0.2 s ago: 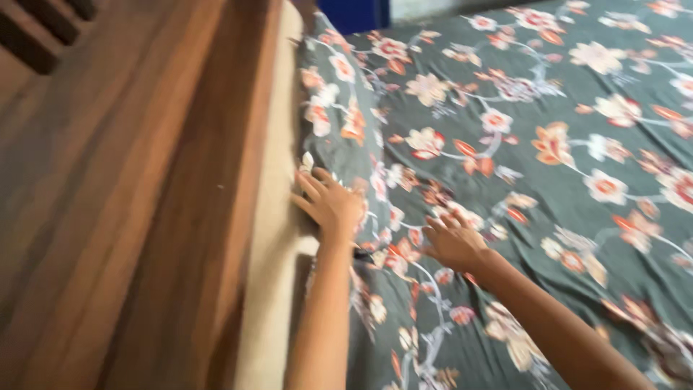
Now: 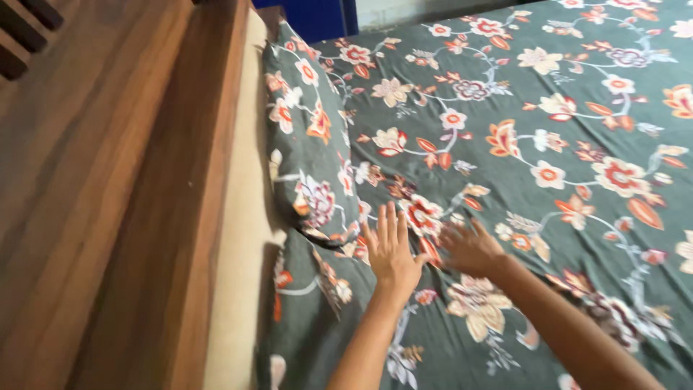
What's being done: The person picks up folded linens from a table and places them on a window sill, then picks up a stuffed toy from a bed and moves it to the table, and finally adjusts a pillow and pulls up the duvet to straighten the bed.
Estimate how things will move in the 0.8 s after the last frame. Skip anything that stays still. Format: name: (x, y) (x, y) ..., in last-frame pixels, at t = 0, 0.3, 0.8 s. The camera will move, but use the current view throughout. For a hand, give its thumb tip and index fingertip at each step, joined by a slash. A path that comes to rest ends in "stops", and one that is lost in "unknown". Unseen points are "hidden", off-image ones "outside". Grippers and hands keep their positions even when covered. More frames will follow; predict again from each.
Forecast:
left hand: (425, 255)/(398, 209) (430, 242)/(420, 200) (469, 263)/(461, 225)
right hand: (443, 267)/(436, 233) (453, 247)/(449, 211) (506, 270)/(498, 221)

